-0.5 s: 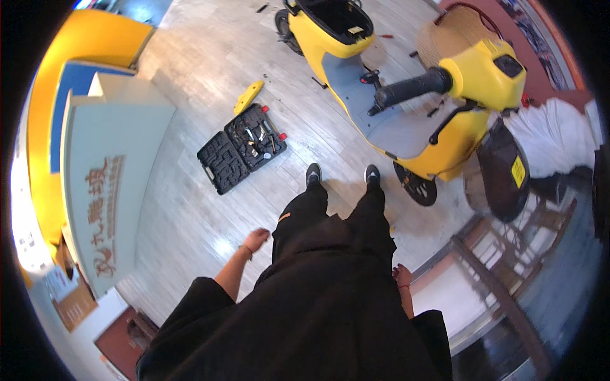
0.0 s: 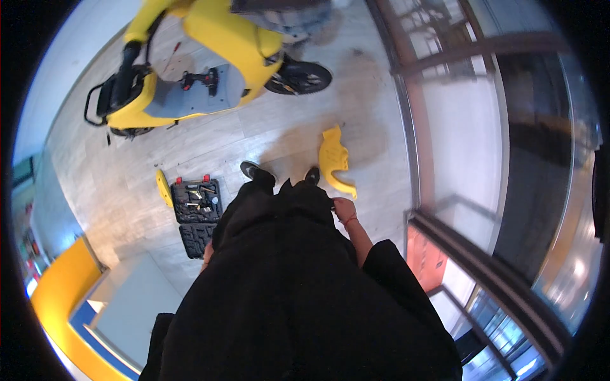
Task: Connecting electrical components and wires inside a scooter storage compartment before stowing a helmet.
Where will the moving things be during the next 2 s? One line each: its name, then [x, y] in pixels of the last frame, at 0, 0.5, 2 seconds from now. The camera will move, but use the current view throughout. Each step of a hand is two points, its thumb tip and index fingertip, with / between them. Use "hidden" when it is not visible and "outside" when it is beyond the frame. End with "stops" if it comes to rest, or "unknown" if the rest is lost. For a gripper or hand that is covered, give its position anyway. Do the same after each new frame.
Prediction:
left hand: [214, 241]/[215, 238] [229, 246]/[229, 238] [239, 128]/[240, 126]
right hand: [335, 202]/[332, 204] [351, 245]/[349, 244] [378, 94]/[371, 96]

